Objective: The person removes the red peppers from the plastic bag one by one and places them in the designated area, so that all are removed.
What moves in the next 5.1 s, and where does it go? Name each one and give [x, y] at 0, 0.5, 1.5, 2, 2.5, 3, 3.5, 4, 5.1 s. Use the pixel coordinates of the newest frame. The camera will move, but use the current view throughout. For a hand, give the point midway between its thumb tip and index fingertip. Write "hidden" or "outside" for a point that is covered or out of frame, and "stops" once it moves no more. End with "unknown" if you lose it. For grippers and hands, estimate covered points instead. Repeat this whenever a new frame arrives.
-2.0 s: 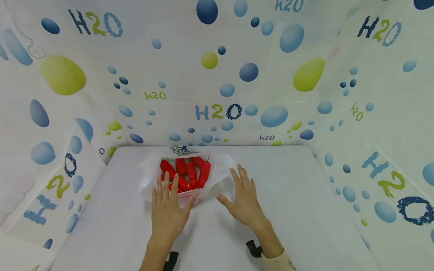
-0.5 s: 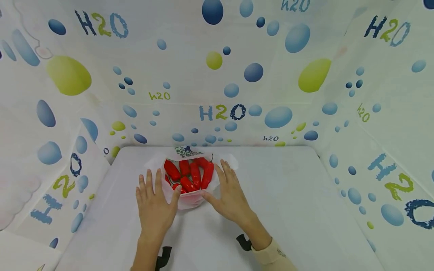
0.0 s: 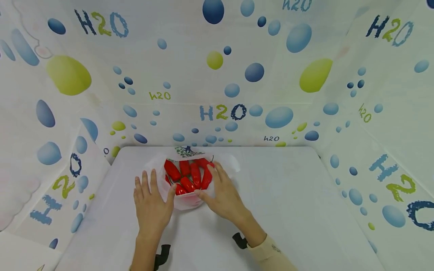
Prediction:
red pepper: [188, 185] [188, 185] [188, 185] [188, 185] [188, 185] [188, 186] [189, 187] [190, 186] [195, 178]
left hand: [158, 179] [154, 179] [145, 178] [143, 181] [143, 183] [145, 185] stops
right hand: [197, 178] [191, 178] [191, 179] [189, 181] [189, 187] [189, 193] [190, 197] [191, 199] [192, 190]

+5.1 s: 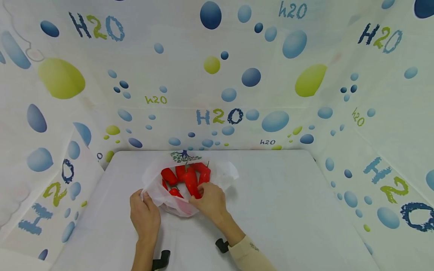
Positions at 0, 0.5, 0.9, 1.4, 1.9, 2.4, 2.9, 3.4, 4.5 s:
red pepper: [192, 183] [193, 181] [198, 180] [206, 177] [216, 174] [223, 172] [230, 171] [236, 171] [243, 170]
right hand: [189, 194] [192, 190] [197, 188] [205, 186] [212, 183] [220, 182] [226, 181] [232, 180] [239, 178]

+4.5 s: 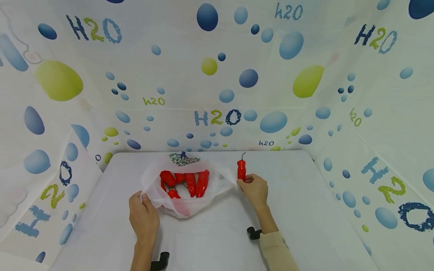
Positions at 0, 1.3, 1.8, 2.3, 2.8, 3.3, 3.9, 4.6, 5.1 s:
right hand: [237, 179] [239, 177] [240, 176] [243, 176] [244, 175] [245, 175] [244, 166] [232, 165] [225, 167]

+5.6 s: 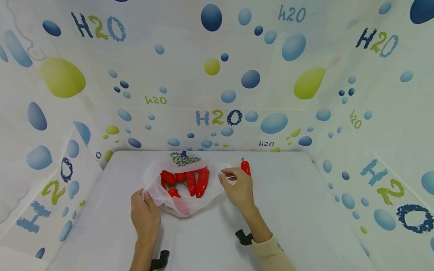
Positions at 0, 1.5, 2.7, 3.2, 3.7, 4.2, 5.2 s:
right hand: [216, 173] [194, 184] [197, 186] [195, 188] [196, 189] [196, 188] [196, 184]

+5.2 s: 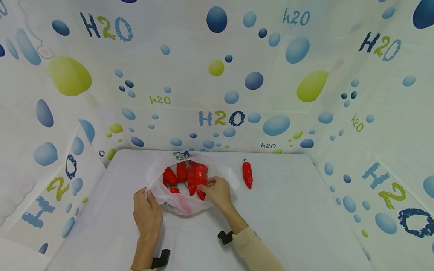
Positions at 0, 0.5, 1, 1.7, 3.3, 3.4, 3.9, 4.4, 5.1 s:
red pepper: [201, 181] [201, 181] [203, 181] [208, 178] [226, 171] [228, 170] [235, 169] [244, 167] [251, 169]
right hand: [198, 184] [199, 184] [200, 184] [205, 180] [223, 173] [225, 173] [233, 171] [241, 170] [248, 171]

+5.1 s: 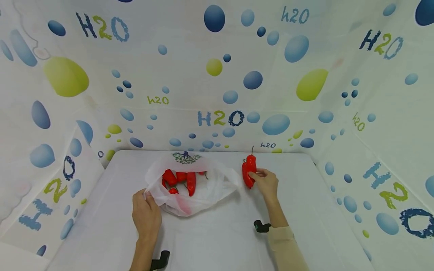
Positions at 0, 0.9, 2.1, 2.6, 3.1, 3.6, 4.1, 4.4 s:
red pepper: [251, 169] [254, 173] [256, 174] stops
right hand: [248, 171] [252, 174] [254, 176] [253, 176] [255, 176] [258, 175] [256, 169] [253, 167]

